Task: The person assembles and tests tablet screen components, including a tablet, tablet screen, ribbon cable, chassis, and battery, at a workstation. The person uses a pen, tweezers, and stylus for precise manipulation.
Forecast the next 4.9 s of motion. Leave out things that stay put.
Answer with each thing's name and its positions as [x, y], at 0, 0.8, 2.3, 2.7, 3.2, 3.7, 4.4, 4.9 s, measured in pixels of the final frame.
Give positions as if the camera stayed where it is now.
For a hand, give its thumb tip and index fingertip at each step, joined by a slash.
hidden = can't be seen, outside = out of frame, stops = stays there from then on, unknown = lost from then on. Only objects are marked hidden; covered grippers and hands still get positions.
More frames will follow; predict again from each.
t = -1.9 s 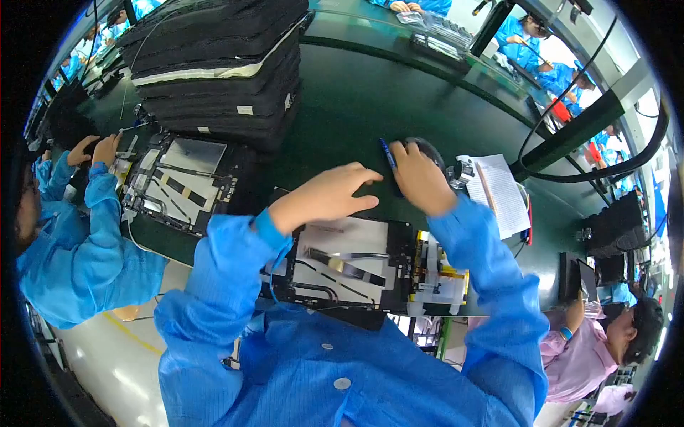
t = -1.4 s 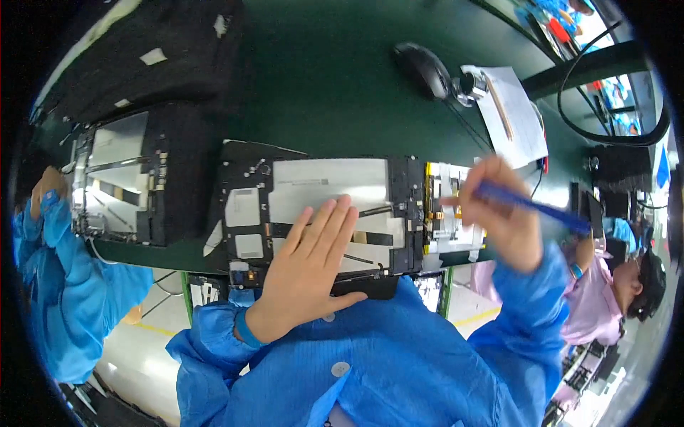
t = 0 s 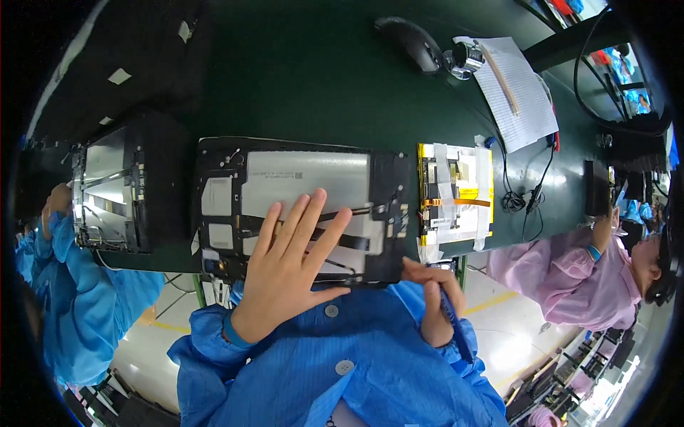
blue pen: [455, 325] [502, 52] hidden [391, 58] stops
tablet screen assembly: [305, 211] [313, 81] outside stops
tablet screen assembly: [109, 192] [109, 192] [109, 192] [118, 190] [138, 228] [313, 229] stops
left hand: [344, 297]/[346, 216] [368, 118]/[350, 49] unknown
right hand: [429, 279]/[414, 275] [468, 34]/[457, 32] [291, 62]/[254, 50] [161, 173]/[180, 129] [328, 198]/[335, 100] [422, 250]/[426, 183] [404, 257]/[401, 232] [422, 246]/[414, 237]

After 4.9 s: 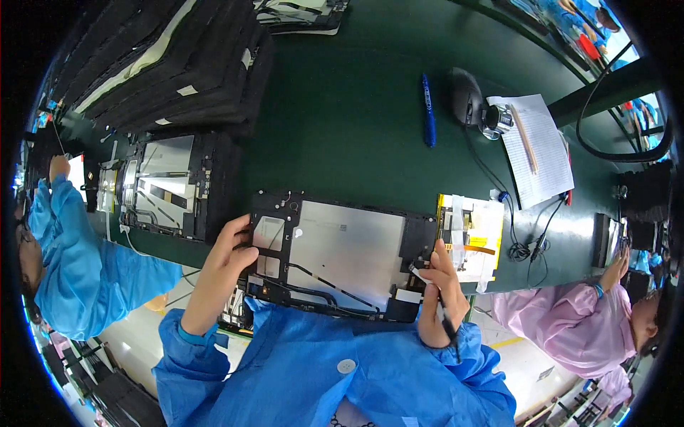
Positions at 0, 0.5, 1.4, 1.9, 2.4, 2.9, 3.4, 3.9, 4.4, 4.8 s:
tablet screen assembly: [340, 256] [337, 265] [357, 348] [350, 263] [316, 248] [329, 235] stops
left hand: [255, 253]/[250, 216] [240, 207]/[266, 204] [243, 421]/outside [249, 277]/[278, 272] [332, 327]/[358, 289] [403, 302]/[428, 257] [423, 235]/[419, 237] [414, 230]/[408, 233] [414, 231]/[410, 235] [418, 230]/[414, 232]
right hand: [432, 282]/[425, 273] [422, 292]/[416, 287] [522, 263]/[484, 239] [441, 286]/[450, 241] [406, 283]/[424, 241] [472, 259]/[474, 241] [470, 256]/[477, 236] [465, 255]/[468, 237] [461, 257]/[464, 240] [445, 266]/[443, 239]

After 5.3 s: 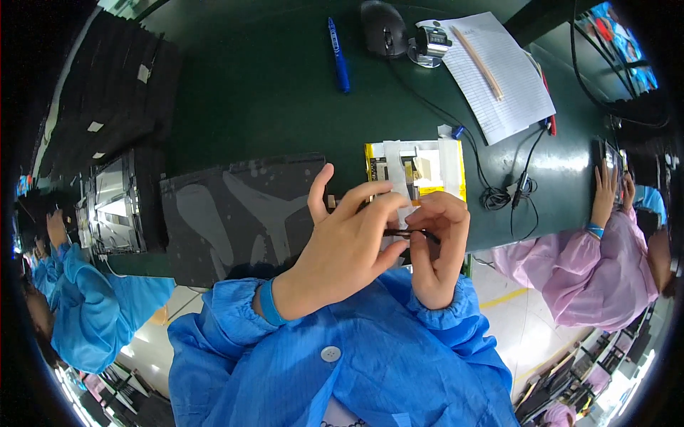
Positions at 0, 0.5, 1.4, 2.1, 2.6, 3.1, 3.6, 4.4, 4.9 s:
tablet screen assembly: [248, 219] [248, 219] [248, 219] [248, 219] [252, 224] [255, 224] [277, 224] [248, 230] [245, 228]
left hand: [396, 241]/[402, 206] [373, 226]/[374, 222] [374, 207]/[372, 206] [376, 221]/[381, 191] [171, 222]/[150, 189] [194, 227]/[163, 194] [185, 188]/[184, 172] [171, 194]/[172, 176] [175, 195]/[175, 175]
right hand: [416, 236]/[420, 201] [390, 225]/[393, 210] [404, 221]/[400, 206] [420, 214]/[409, 185] [442, 179]/[424, 158] [444, 182]/[428, 158] [413, 229]/[401, 186] [318, 262]/[293, 222] [260, 315]/[226, 282]

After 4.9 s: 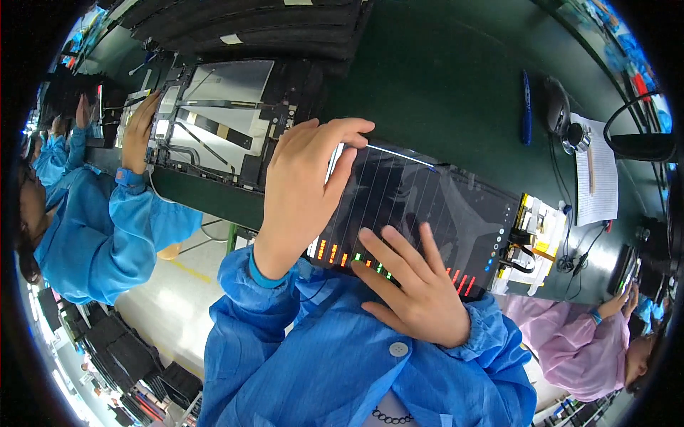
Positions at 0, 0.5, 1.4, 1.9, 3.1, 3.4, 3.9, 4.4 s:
tablet screen assembly: [411, 219] [412, 222] [385, 227] [406, 226] [405, 228] [402, 218] [407, 224] [407, 224]
clear protective film: hidden [415, 239] [424, 348] [401, 291] [425, 289] [399, 275] [400, 244] [327, 256]
left hand: [346, 146]/[363, 127] [291, 235]/[348, 189] [215, 227]/[262, 138] [351, 324]/[360, 310] [390, 320]/[395, 249] [404, 296]/[437, 306] [335, 174]/[348, 176] [305, 228]/[333, 181]
right hand: [377, 309]/[364, 266] [485, 269]/[490, 260] [432, 375]/[423, 363] [459, 282]/[472, 266] [495, 271]/[492, 264] [452, 235]/[477, 183] [483, 284]/[488, 276] [339, 333]/[322, 324]

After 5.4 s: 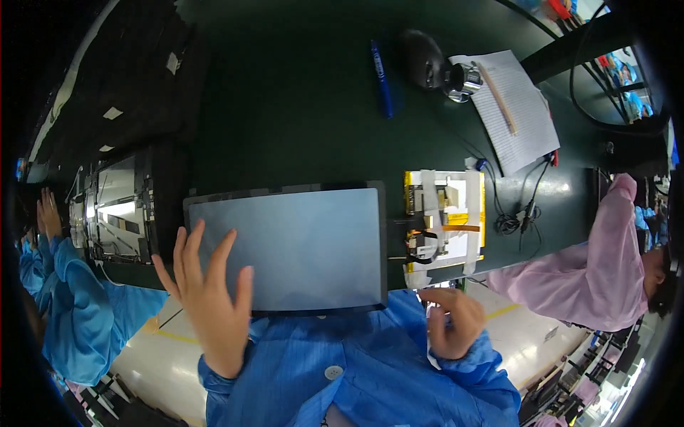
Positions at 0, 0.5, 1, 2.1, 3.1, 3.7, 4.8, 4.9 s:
black cable with silver plug: [516, 221] [516, 221] [516, 221] [516, 221] [494, 240] [497, 238] [500, 238] hidden
left hand: [243, 268]/[228, 235] [322, 305]/[335, 293] [292, 280]/[310, 266] [267, 293]/[290, 272] [219, 300]/[213, 273] [207, 270]/[181, 230] [215, 275]/[184, 228] [213, 276]/[182, 233]
right hand: [434, 302]/[429, 293] [494, 153]/[484, 144] [621, 315]/[625, 307] [562, 165]/[568, 165] [406, 282]/[410, 270] [402, 269]/[415, 267] [417, 287]/[431, 278] [446, 260]/[460, 244]

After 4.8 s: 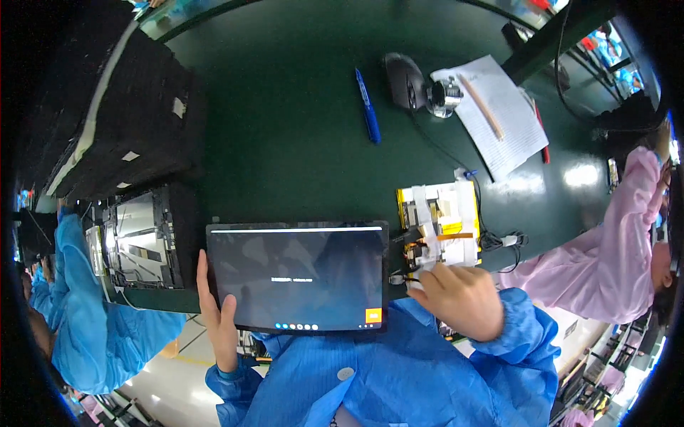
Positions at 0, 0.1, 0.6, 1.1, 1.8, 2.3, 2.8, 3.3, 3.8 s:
black computer mouse: [405, 81] [405, 81] [406, 63] [402, 70] [399, 82] stops
left hand: [233, 294]/[202, 254] [230, 295]/[200, 258] [220, 351]/[221, 326] outside [309, 387]/[305, 360] [386, 285]/[371, 213] [382, 292]/[367, 218] [244, 290]/[202, 252] [226, 297]/[199, 267]
right hand: [418, 295]/[430, 285] [440, 267]/[452, 251] [394, 71]/[409, 41] [397, 76]/[404, 44] [402, 93]/[404, 67] [417, 283]/[419, 278] [440, 292]/[441, 284] [405, 288]/[415, 281] [400, 294]/[408, 288]

